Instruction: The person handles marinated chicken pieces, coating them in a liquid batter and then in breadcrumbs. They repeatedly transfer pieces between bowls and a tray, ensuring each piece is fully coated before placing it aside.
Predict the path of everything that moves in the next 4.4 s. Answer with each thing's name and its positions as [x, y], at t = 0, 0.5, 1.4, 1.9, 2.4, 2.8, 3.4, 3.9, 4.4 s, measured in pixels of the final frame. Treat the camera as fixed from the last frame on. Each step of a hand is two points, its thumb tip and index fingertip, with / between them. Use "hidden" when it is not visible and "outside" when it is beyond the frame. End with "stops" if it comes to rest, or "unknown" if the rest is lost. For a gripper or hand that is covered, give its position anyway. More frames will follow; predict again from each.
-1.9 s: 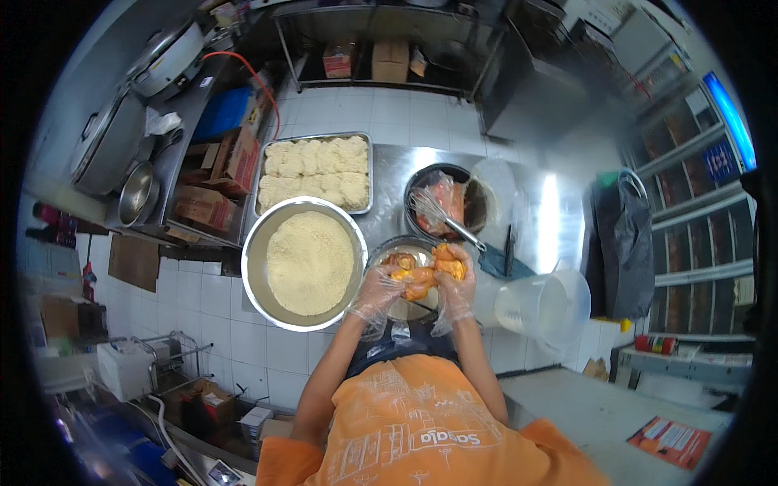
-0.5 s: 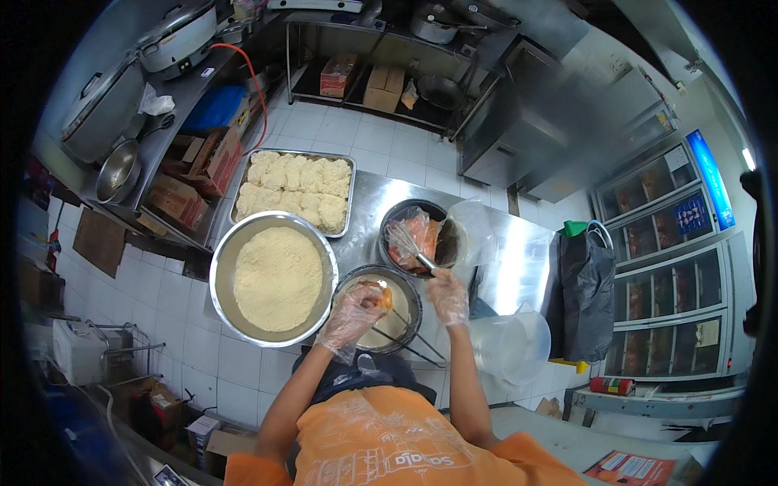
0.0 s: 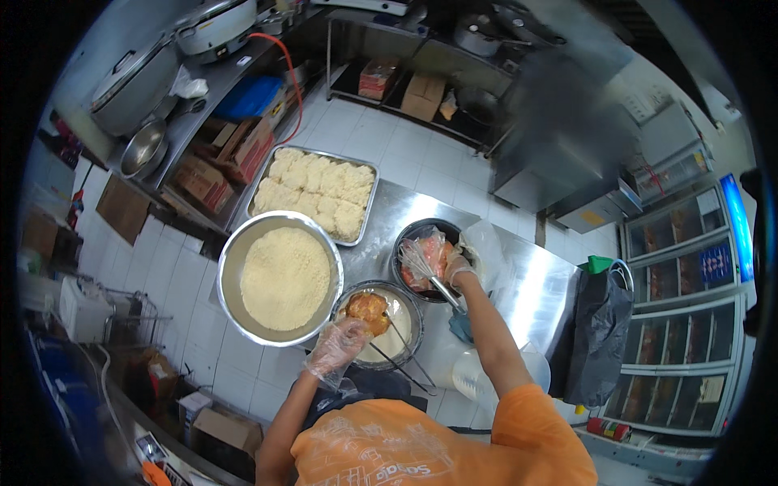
marinated chicken piece: hidden hidden hidden [440, 263] [452, 278] [387, 321] [378, 320] [379, 318] [385, 322]
left hand: [364, 338]/[363, 328] [363, 343]/[361, 334] [360, 342]/[356, 337] [362, 346]/[359, 341] [375, 333]/[375, 325] [376, 331]/[377, 319] [362, 337]/[368, 317] [357, 316]/[359, 306] [363, 316]/[364, 305]
right hand: [441, 275]/[445, 253] [425, 273]/[429, 253] [427, 264]/[431, 258] [427, 276]/[429, 265] [446, 290]/[442, 268] [387, 345]/[393, 304] [374, 322]/[387, 303] [376, 341]/[398, 305] [384, 337]/[400, 310]

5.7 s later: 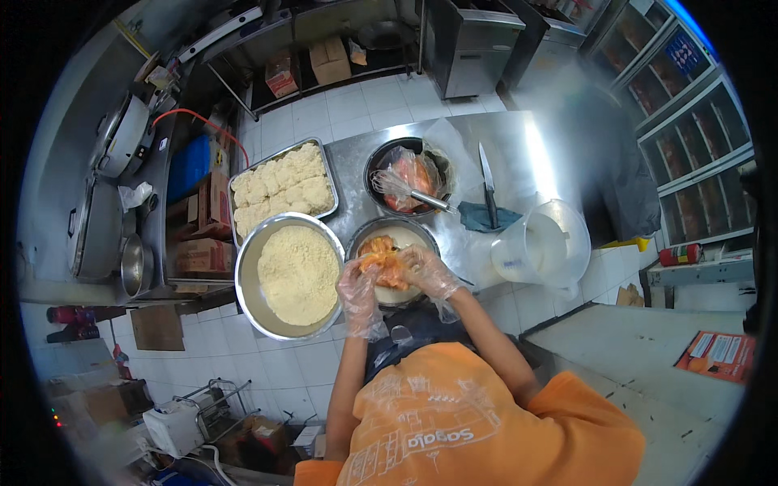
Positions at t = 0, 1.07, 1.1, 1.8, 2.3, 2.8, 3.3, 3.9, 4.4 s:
metal whisk: [410, 192] [410, 192] [410, 192] [444, 187] [453, 182] [418, 181] [407, 185] stops
clear plastic bag of marinated chicken: [410, 175] [410, 175] [410, 175] [398, 183] [398, 166] [383, 171] [380, 174] [379, 177] [378, 180]
left hand: [376, 267]/[368, 260] [380, 283]/[371, 276] [381, 283]/[373, 275] [414, 196]/[377, 191] [393, 165]/[387, 187] [365, 173]/[364, 195] [366, 177]/[366, 203] [371, 176]/[371, 203] [369, 174]/[373, 202]
right hand: [398, 273]/[401, 261] [398, 185]/[410, 170] [396, 187]/[408, 171] [442, 204]/[447, 198] [451, 202]/[453, 198] [423, 197]/[421, 181] [419, 183]/[420, 168] [420, 193]/[422, 186] [413, 191]/[420, 186]

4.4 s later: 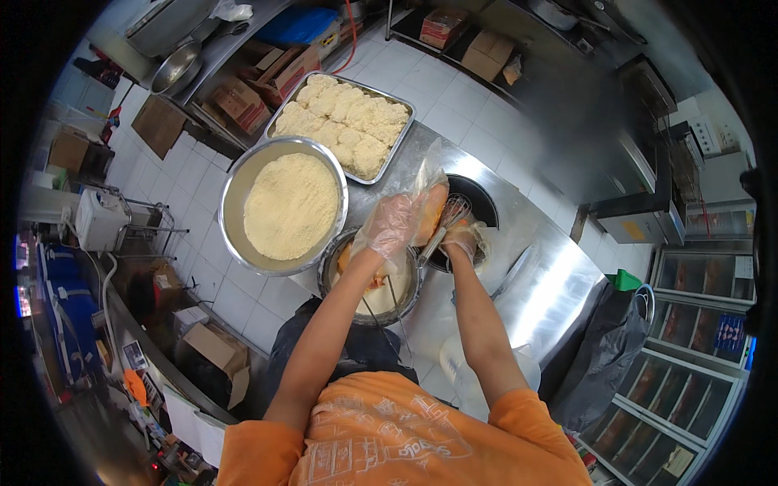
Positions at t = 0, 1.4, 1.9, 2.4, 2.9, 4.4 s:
marinated chicken piece: hidden [378, 273] [362, 277] [361, 267] stops
clear plastic bag of marinated chicken: [427, 204] [427, 204] [427, 204] [433, 206] [472, 194] [476, 204]
black-handled kitchen knife: [515, 267] [515, 267] [515, 267] [505, 270] [533, 285] [482, 278]
left hand: [425, 194]/[404, 215] [376, 275]/[381, 260] [372, 267]/[365, 257] [410, 200]/[400, 204] [470, 149]/[470, 147] [501, 131]/[502, 122]
right hand: [445, 227]/[454, 227] [384, 281]/[396, 271] [448, 295]/[456, 291] [487, 285]/[491, 288] [501, 287]/[494, 292] [462, 292]/[458, 292]

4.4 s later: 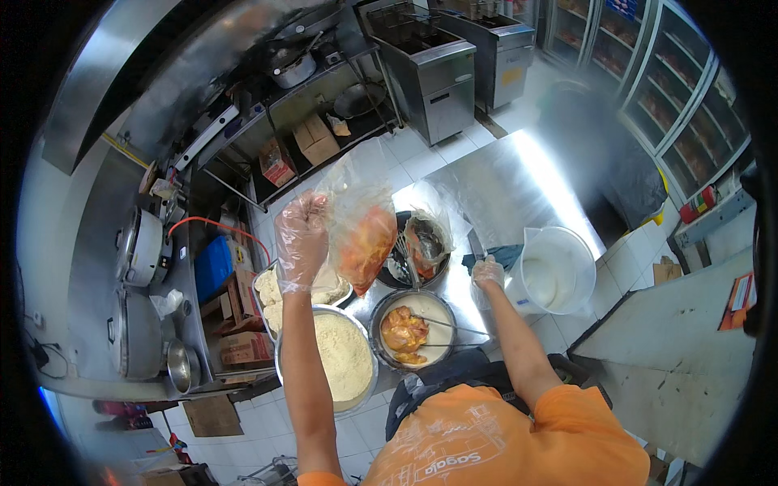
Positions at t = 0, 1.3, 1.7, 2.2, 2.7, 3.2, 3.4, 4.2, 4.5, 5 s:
clear plastic bag of marinated chicken: [362, 233] [375, 243] [371, 225] [369, 224] [367, 211] [363, 204] [374, 207] [387, 249] [385, 258] [378, 259]
black-handled kitchen knife: [474, 243] [469, 260] stops
left hand: [320, 198]/[318, 193] [351, 220]/[336, 222] [341, 185]/[341, 195] [338, 147]/[342, 154] [321, 132]/[322, 137] [305, 131]/[303, 134] [316, 146]/[315, 158] [365, 240]/[366, 244] [364, 263]/[367, 267] [358, 273]/[365, 280]
right hand: [478, 265]/[478, 269] [369, 210]/[373, 193] [385, 208]/[392, 189] [358, 208]/[358, 204] [361, 191]/[362, 192] [371, 223]/[372, 203] [402, 207]/[411, 214] [391, 261]/[388, 244] [392, 266]/[387, 253] [399, 258]/[398, 239]

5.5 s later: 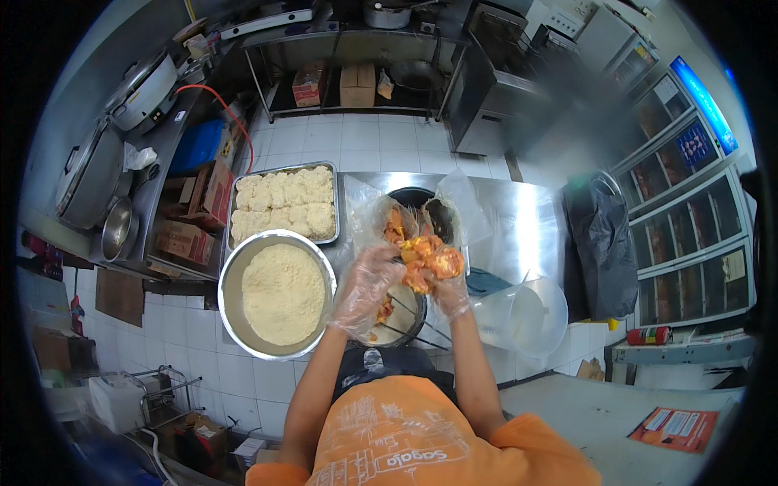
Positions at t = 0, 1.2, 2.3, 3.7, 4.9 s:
marinated chicken piece: [429, 261] [405, 293] [393, 297] [393, 307] [368, 298]
left hand: [394, 266]/[388, 253] [380, 318]/[381, 307] [386, 309]/[383, 297] [379, 300]/[384, 285] [384, 328]/[380, 321]
right hand: [418, 271]/[429, 244] [404, 295]/[413, 279] [389, 307]/[392, 290] [390, 311]/[380, 290] [388, 233]/[393, 228]

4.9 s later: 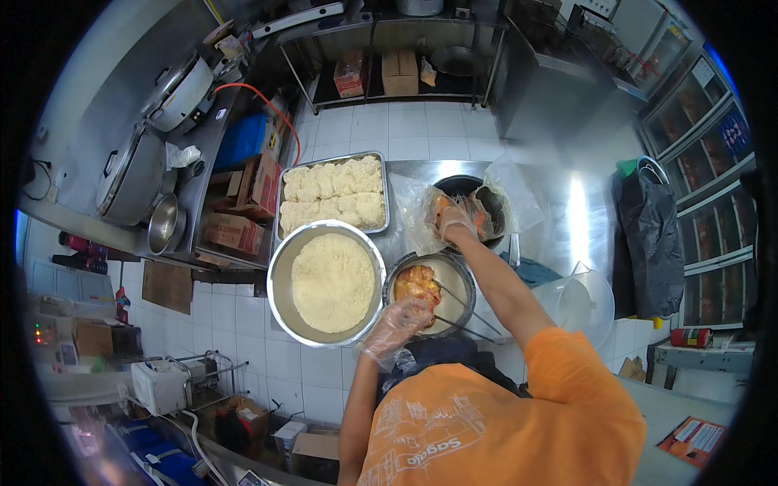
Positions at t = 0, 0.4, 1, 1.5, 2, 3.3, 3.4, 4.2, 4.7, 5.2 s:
marinated chicken piece: [442, 209] [460, 214] [432, 294] [424, 301] [448, 300] [422, 287] stops
marinated chicken piece: hidden hidden hidden hidden hidden hidden hidden hidden [449, 271] [474, 283]
left hand: [431, 319]/[428, 311] [431, 310]/[431, 301] [429, 299]/[427, 291] [418, 295]/[413, 289] [435, 301]/[432, 292] [432, 301]/[428, 299] [435, 310]/[431, 308] [426, 317]/[423, 316] [432, 296]/[430, 282] [411, 288]/[407, 285]
right hand: [438, 221]/[444, 217] [451, 223]/[462, 216] [437, 309]/[444, 289] [438, 302]/[450, 297] [456, 310]/[469, 276] [458, 276]/[458, 261] [448, 232]/[447, 222] [432, 214]/[435, 209] [453, 282]/[451, 260] [460, 291]/[469, 273]

